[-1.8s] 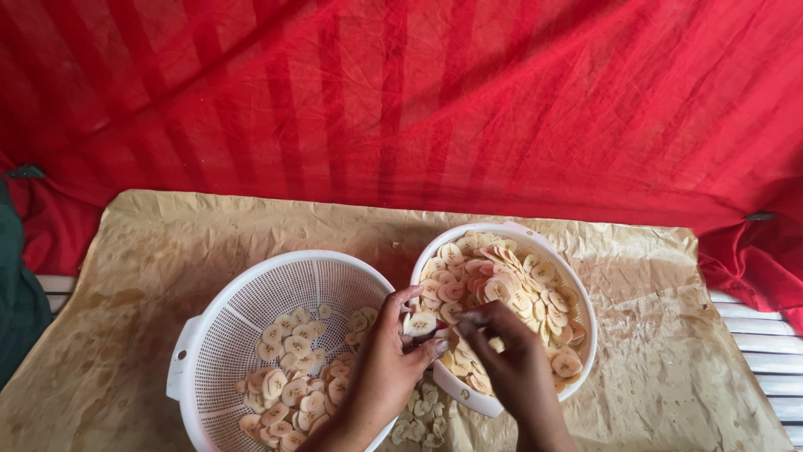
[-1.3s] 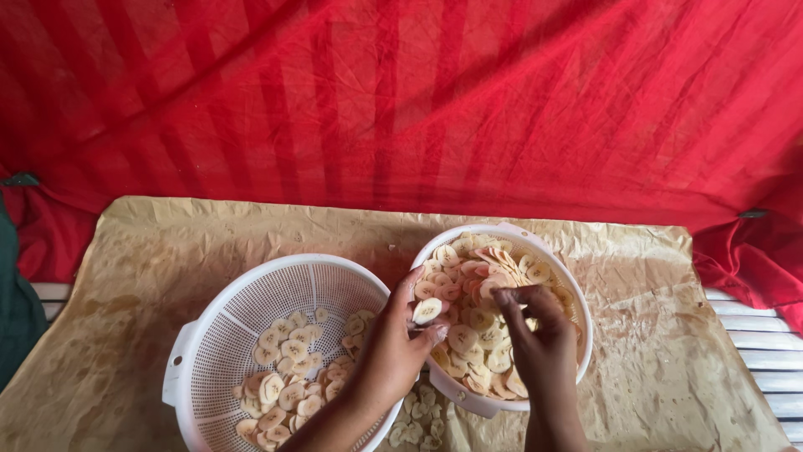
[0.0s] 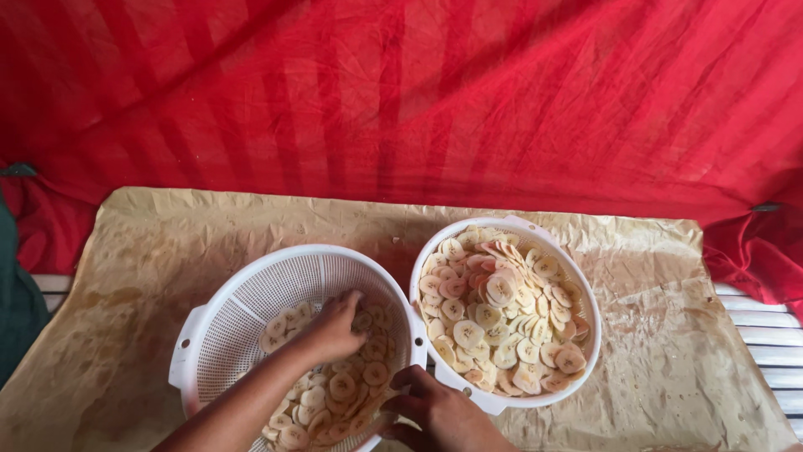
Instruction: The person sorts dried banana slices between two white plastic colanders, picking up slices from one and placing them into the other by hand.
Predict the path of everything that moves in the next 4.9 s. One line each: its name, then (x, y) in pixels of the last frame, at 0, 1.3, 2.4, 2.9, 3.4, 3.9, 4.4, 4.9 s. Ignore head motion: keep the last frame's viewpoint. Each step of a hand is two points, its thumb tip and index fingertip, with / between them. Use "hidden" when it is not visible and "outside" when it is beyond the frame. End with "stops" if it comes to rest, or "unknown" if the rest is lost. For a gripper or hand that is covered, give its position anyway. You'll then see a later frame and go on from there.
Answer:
handful of banana slices: hidden (339, 325) (354, 314) (362, 325) (376, 332) (357, 329) (353, 319) (351, 315)
left hand: (365, 335)/(356, 290) (351, 337)/(358, 307) (339, 303)/(359, 289) (346, 312)/(365, 294) (360, 324)/(378, 302) (340, 319)/(365, 303) (353, 323)/(367, 302) (367, 333)/(355, 292)
right hand: (386, 431)/(386, 414) (394, 401)/(388, 387) (502, 270)/(508, 250) (383, 325)/(384, 313) (404, 313)/(408, 287) (497, 283)/(509, 260) (379, 362)/(377, 335) (481, 308)/(483, 284)

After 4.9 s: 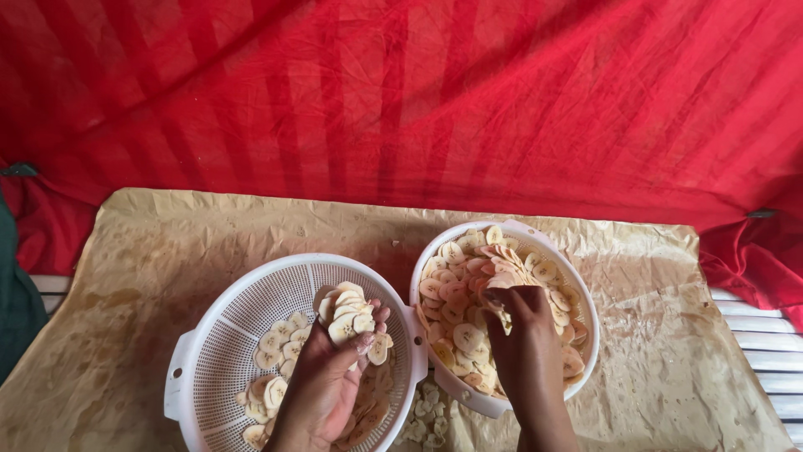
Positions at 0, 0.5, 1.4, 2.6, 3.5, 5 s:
handful of banana slices: (353, 320) (360, 319) (374, 317) (370, 313) (378, 317) (384, 318)
left hand: (368, 338)/(356, 297) (375, 338)/(362, 292) (394, 334)/(379, 295) (360, 320)/(377, 296) (355, 320)/(384, 298) (373, 328)/(390, 299)
right hand: (482, 314)/(484, 290) (423, 337)/(421, 324) (423, 373)/(422, 362) (432, 396)/(420, 381) (506, 298)/(503, 288) (419, 334)/(415, 309)

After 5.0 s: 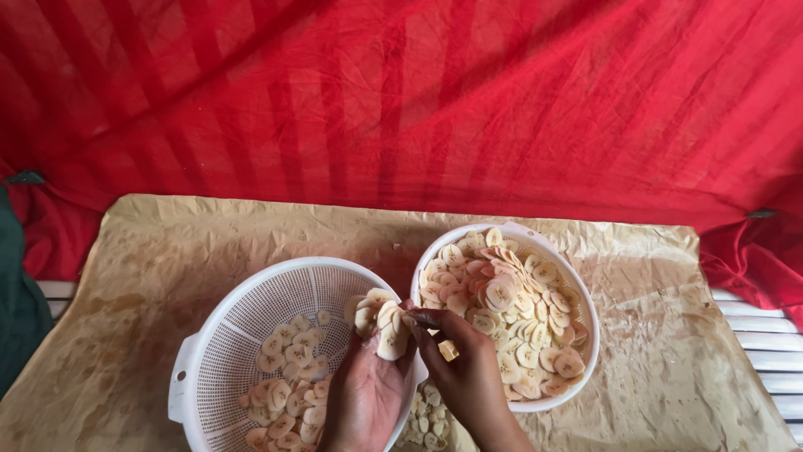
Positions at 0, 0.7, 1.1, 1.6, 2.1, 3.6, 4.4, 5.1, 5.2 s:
left hand: (372, 331)/(388, 302) (389, 338)/(392, 301) (389, 339)/(397, 306) (372, 330)/(395, 309) (371, 325)/(391, 300) (391, 343)/(391, 311) (396, 339)/(395, 306) (408, 343)/(394, 306) (409, 345)/(395, 307)
right hand: (418, 337)/(414, 312) (474, 306)/(468, 288) (475, 304)/(472, 298) (413, 357)/(414, 323) (443, 344)/(444, 333) (407, 356)/(407, 328) (424, 345)/(424, 320) (443, 331)/(443, 331) (442, 339)/(439, 334)

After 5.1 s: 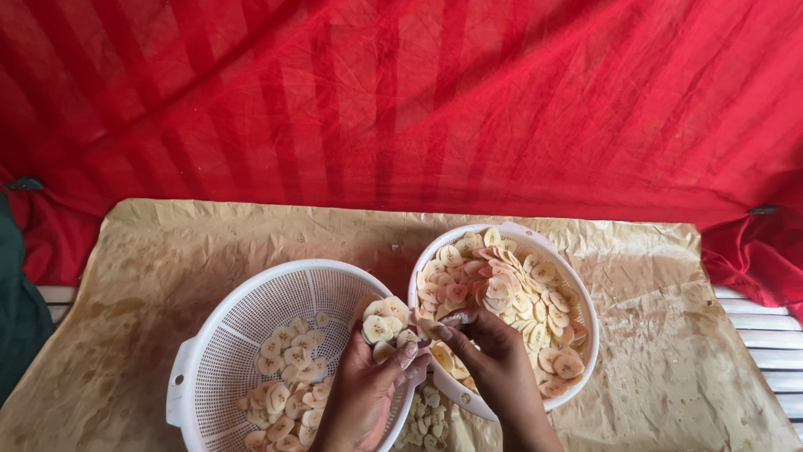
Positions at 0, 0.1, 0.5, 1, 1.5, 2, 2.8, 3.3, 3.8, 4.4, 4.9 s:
handful of banana slices: (388, 326) (388, 327) (390, 332) (389, 333) (382, 329) (383, 331) (375, 324) (379, 317) (384, 322) (423, 353) (407, 344)
left hand: (409, 346)/(395, 309) (410, 348)/(397, 309) (415, 353)/(396, 311) (381, 335)/(391, 311) (397, 344)/(388, 307) (387, 340)/(395, 312) (353, 321)/(381, 302) (367, 323)/(390, 300) (366, 325)/(390, 303) (415, 355)/(430, 338) (399, 342)/(413, 316)
right hand: (445, 333)/(445, 333) (444, 341)/(441, 336) (472, 317)/(475, 310) (442, 334)/(442, 320) (422, 354)/(421, 337) (451, 322)/(450, 308) (433, 389)/(430, 372) (386, 373)/(395, 345) (471, 316)/(469, 300) (444, 303)/(437, 293) (435, 336)/(433, 326)

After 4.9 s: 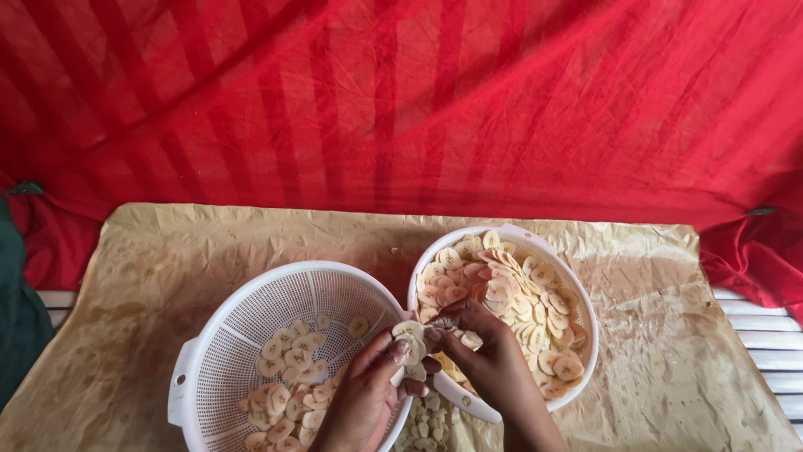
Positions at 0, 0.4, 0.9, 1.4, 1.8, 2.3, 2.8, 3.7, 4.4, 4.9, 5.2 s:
left hand: (401, 343)/(415, 317) (403, 340)/(415, 319) (413, 341)/(422, 328) (421, 349)/(428, 334) (424, 354)/(431, 350) (403, 336)/(424, 334) (387, 340)/(415, 321) (394, 348)/(417, 313) (393, 340)/(408, 306) (397, 337)/(413, 314) (406, 338)/(416, 330)
right hand: (437, 337)/(434, 327) (462, 313)/(457, 309) (443, 339)/(440, 329) (480, 320)/(472, 303) (484, 301)/(487, 297) (489, 302)/(493, 297) (413, 359)/(407, 334) (485, 298)/(484, 290) (487, 307)/(487, 290) (495, 313)/(496, 290) (442, 336)/(437, 332)

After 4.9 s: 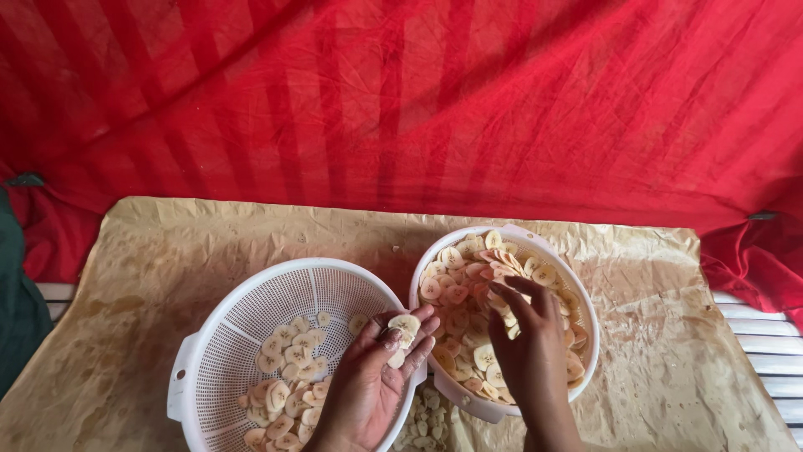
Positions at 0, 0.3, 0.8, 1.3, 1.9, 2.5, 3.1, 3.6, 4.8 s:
large white mesh colander: (299, 364) (299, 364) (299, 364) (299, 364) (299, 364) (299, 364) (299, 364) (299, 368) (305, 344)
handful of banana slices: (401, 336) (414, 340) (413, 339) (445, 318) (452, 321) (418, 330) hidden hidden hidden
left hand: (397, 334)/(413, 312) (406, 335)/(416, 328) (407, 344)/(415, 328) (441, 317)/(445, 306) (449, 322)/(452, 312) (427, 306)/(445, 302) (392, 268)/(414, 265) (363, 287)/(354, 272) (321, 340)/(330, 320)
right hand: (495, 311)/(496, 289) (442, 334)/(436, 329) (471, 319)/(457, 323) (464, 389)/(453, 373) (474, 322)/(477, 303) (496, 304)/(492, 297) (443, 334)/(445, 323) (511, 305)/(510, 279) (371, 447)/(355, 426)

